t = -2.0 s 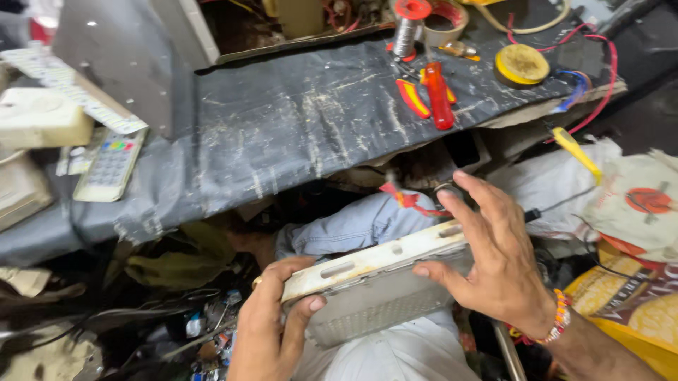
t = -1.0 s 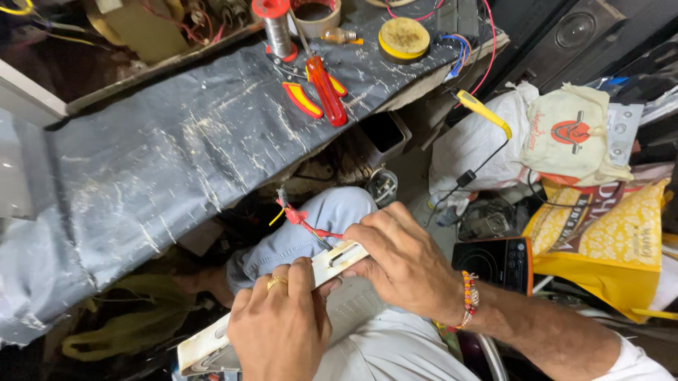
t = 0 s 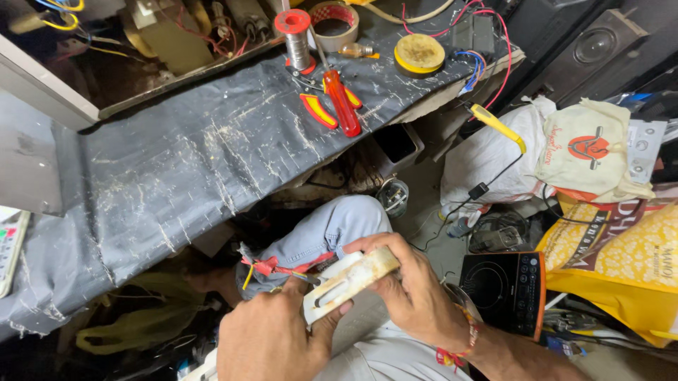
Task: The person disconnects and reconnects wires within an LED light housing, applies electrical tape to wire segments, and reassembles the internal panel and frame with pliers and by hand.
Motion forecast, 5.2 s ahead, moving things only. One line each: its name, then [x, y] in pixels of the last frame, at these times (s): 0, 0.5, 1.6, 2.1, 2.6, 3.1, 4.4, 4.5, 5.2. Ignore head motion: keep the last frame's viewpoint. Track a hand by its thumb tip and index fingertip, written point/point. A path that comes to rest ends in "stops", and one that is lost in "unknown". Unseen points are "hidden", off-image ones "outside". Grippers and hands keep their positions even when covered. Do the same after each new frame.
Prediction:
white LED floodlight housing: [334, 317] [306, 321] [325, 311] [329, 324] [352, 305] [367, 315] [335, 331] [319, 340] [302, 336]
red-taped power wire: [267, 267] [169, 305] hidden hidden hidden hidden hidden hidden hidden
left hand: [342, 307]/[304, 286] [247, 342]/[235, 301] [282, 338]/[242, 302] [300, 349]/[256, 293] [366, 301]/[342, 292] [369, 315]/[333, 272] [291, 364]/[276, 325] [275, 374]/[258, 344] [249, 357]/[236, 330]
right hand: [366, 275]/[361, 250] [372, 294]/[360, 268] [298, 338]/[304, 286] [370, 310]/[366, 265] [379, 305]/[396, 279] [413, 294]/[401, 263] [307, 365]/[308, 323] [288, 374]/[291, 333] [295, 349]/[300, 306]

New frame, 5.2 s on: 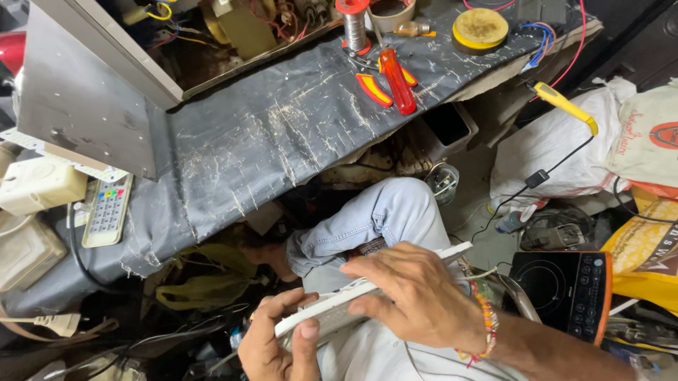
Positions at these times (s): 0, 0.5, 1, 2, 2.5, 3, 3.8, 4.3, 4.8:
white LED floodlight housing: [355, 298] [351, 308] [339, 314] [323, 304] [299, 277] [261, 109] [289, 149] [288, 160] [283, 161]
red-taped power wire: hidden hidden hidden hidden hidden hidden [308, 287] [322, 273] [325, 292]
left hand: [307, 311]/[295, 289] [280, 319]/[301, 303] [261, 328]/[281, 315] [225, 324]/[248, 300] [187, 322]/[223, 293] [40, 205]/[62, 124] [220, 277]/[213, 249] [264, 287]/[256, 258] [325, 291]/[330, 280]
right hand: [350, 307]/[355, 270] [359, 299]/[373, 275] [399, 285]/[410, 261] [416, 244]/[396, 236] [419, 279]/[401, 216] [450, 81]/[425, 127] [401, 84]/[366, 102] [483, 115]/[470, 113] [337, 306]/[334, 267]

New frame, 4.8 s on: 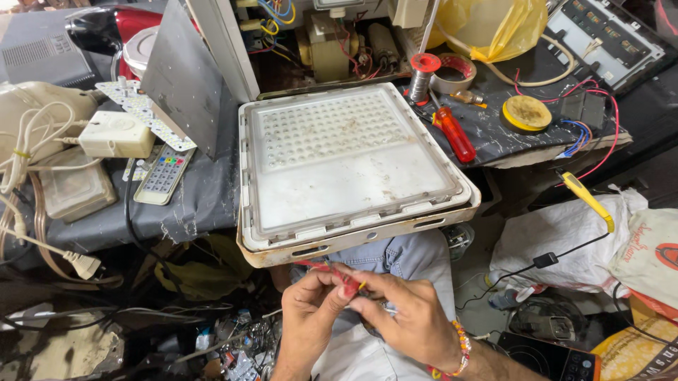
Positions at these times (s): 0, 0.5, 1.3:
left hand: [345, 287]/[350, 280] [342, 295]/[337, 276] [331, 297]/[334, 292]
right hand: [357, 301]/[363, 264] [356, 299]/[345, 265] [351, 283]/[346, 293]

